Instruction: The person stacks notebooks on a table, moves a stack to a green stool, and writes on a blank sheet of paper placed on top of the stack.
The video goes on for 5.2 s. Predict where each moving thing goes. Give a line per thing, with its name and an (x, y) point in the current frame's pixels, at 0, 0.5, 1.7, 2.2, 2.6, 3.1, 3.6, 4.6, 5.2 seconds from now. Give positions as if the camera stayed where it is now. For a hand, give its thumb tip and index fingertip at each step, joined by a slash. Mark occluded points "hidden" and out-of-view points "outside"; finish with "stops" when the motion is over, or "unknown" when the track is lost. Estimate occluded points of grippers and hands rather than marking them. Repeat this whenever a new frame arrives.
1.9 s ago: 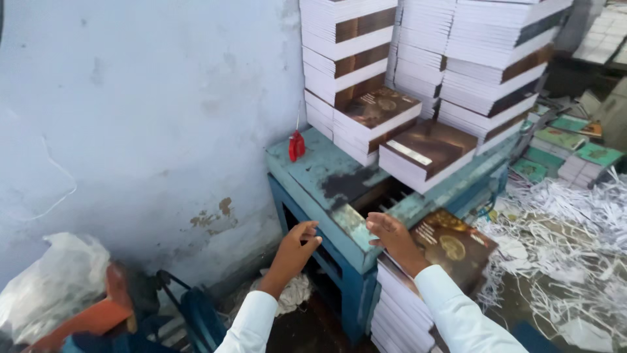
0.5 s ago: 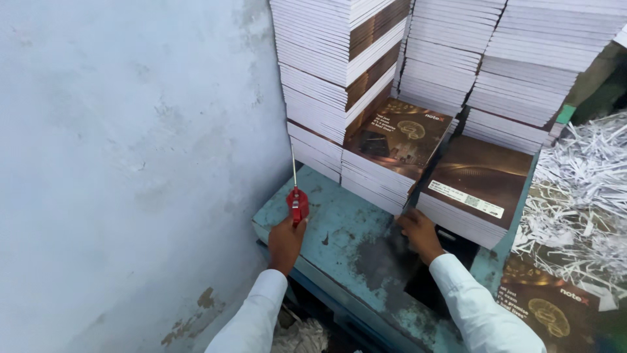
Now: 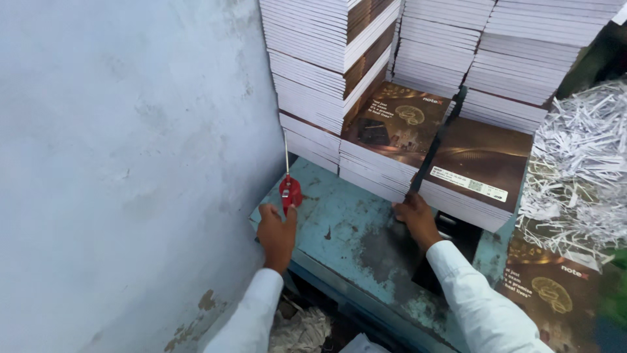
stack of brown noteX notebooks: (394, 133) (394, 133) (403, 132) (398, 137) (395, 154) (388, 186) (380, 208) (377, 231) (375, 236)
left hand: (291, 209)/(277, 214) (345, 188)/(339, 171) (359, 187)/(346, 164) (357, 189)/(347, 168) (350, 210)/(345, 189) (343, 251)/(337, 223) (334, 282)/(328, 250) (334, 289)/(321, 267) (336, 301)/(320, 280)
right hand: (395, 204)/(396, 193) (399, 209)/(413, 192) (407, 199)/(419, 183) (399, 217)/(413, 188) (394, 244)/(408, 211) (391, 290)/(408, 252) (389, 331)/(408, 285) outside/(409, 321) outside/(419, 323)

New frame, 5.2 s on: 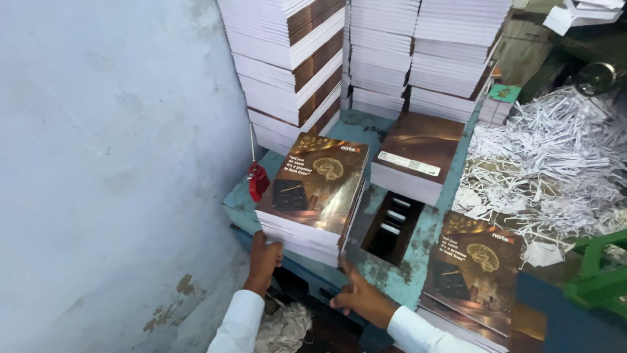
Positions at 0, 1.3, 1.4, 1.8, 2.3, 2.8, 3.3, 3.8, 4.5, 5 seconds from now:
left hand: (280, 244)/(271, 232) (275, 170)/(267, 166) (294, 180)/(286, 179) (291, 160)/(285, 167) (254, 60)/(253, 68) outside outside outside outside outside
right hand: (335, 300)/(345, 256) (356, 191)/(353, 187) (344, 186)/(346, 187) (333, 178)/(329, 179) (322, 93)/(353, 65) outside outside outside outside outside

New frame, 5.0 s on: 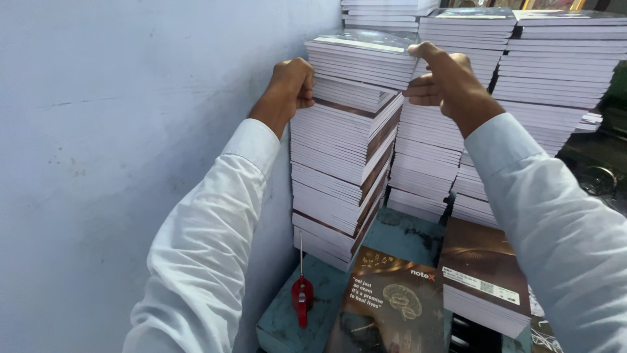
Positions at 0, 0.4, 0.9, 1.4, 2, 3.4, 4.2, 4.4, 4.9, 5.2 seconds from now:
bundle of dark blue space-pattern notebooks: (364, 53) (364, 52) (369, 55) (375, 58) (380, 56) (407, 90) (443, 234) (432, 264) (406, 348) (404, 350)
left hand: (308, 80)/(309, 77) (306, 88)/(306, 70) (393, 95)/(394, 110) (387, 95)/(389, 100) (348, 46)/(356, 63) (413, 122)/(399, 128) outside/(464, 327) outside outside outside
right hand: (415, 54)/(419, 66) (414, 49)/(418, 84) (413, 54)/(417, 89) (418, 58)/(421, 93) (430, 53)/(426, 104) (492, 89)/(469, 86) (574, 259)/(524, 240) (551, 291)/(504, 274) outside/(459, 342) outside/(455, 343)

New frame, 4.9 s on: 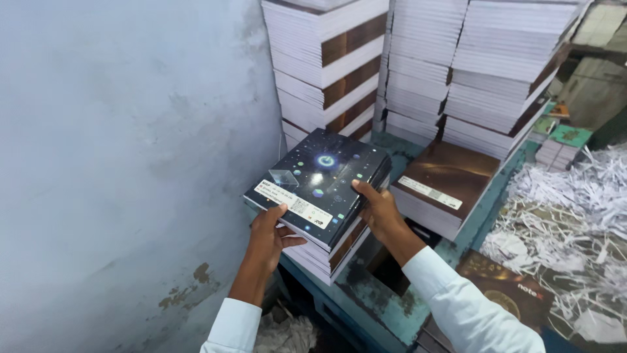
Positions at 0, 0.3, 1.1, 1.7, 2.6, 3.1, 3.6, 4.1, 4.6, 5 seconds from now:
left hand: (281, 205)/(290, 204) (280, 208)/(291, 210) (281, 205)/(292, 211) (284, 195)/(286, 218) (297, 190)/(268, 195) (300, 190)/(270, 207) (226, 203)/(243, 205) (267, 140)/(286, 156) (287, 122)/(313, 144) (301, 116)/(323, 144)
right hand: (358, 183)/(356, 183) (355, 183)/(353, 183) (400, 144)/(394, 168) (393, 144)/(378, 163) (397, 135)/(379, 151) (389, 134)/(371, 151) (381, 147)/(372, 154) (380, 150)/(375, 153) (374, 147)/(365, 152) (376, 138)/(357, 149)

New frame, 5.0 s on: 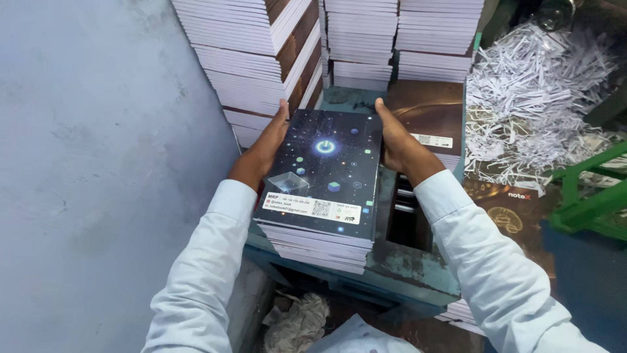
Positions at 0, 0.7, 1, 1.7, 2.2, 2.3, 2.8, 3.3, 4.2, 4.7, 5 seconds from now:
bundle of dark blue space-pattern notebooks: (321, 172) (320, 170) (318, 173) (320, 172) (319, 171) (318, 174) (322, 174) (333, 164) stops
left hand: (280, 101)/(308, 125) (268, 118)/(302, 135) (252, 147)/(291, 157) (250, 162)/(291, 182) (263, 173)/(288, 184) (268, 176)/(289, 188) (286, 179)/(294, 182) (302, 135)/(277, 127) (478, 111)/(462, 108) (463, 132)/(451, 125) (471, 139)/(460, 131)
right hand: (380, 101)/(354, 119) (372, 121)/(354, 137) (368, 156)/(360, 163) (373, 180)/(351, 177) (368, 188)/(351, 186) (363, 191)/(356, 185) (365, 173)/(357, 169) (425, 167)/(405, 175) (480, 168)/(463, 172) (491, 158)/(475, 162) (478, 156)/(469, 140)

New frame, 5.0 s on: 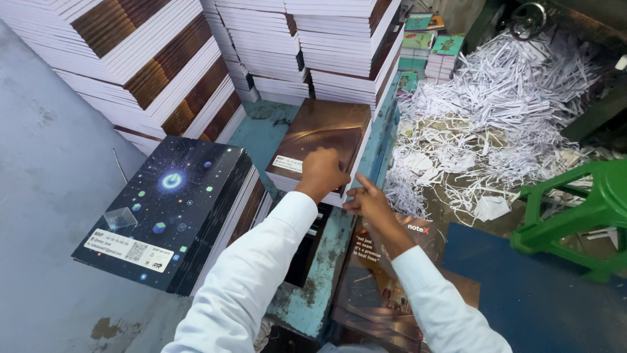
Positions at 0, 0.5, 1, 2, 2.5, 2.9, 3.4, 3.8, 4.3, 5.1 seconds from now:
bundle of brown notebooks with white label: (323, 140) (323, 140) (323, 139) (329, 147) (334, 162) (339, 169) (347, 169) (352, 170) (363, 200) (341, 161)
left hand: (347, 179)/(339, 169) (350, 178)/(336, 167) (352, 179)/(335, 165) (338, 191)/(338, 162) (338, 215)/(342, 190) (320, 232)/(297, 223) (329, 198)/(317, 191) (319, 177)/(313, 177) (328, 182)/(325, 179) (277, 167)/(279, 173)
right hand: (358, 197)/(358, 176) (350, 196)/(351, 172) (356, 190)/(351, 173) (352, 159)/(349, 166) (360, 165)/(359, 169) (353, 175)/(351, 176) (357, 186)/(352, 182) (355, 209)/(333, 230) (387, 192)/(392, 175) (385, 171)/(373, 164)

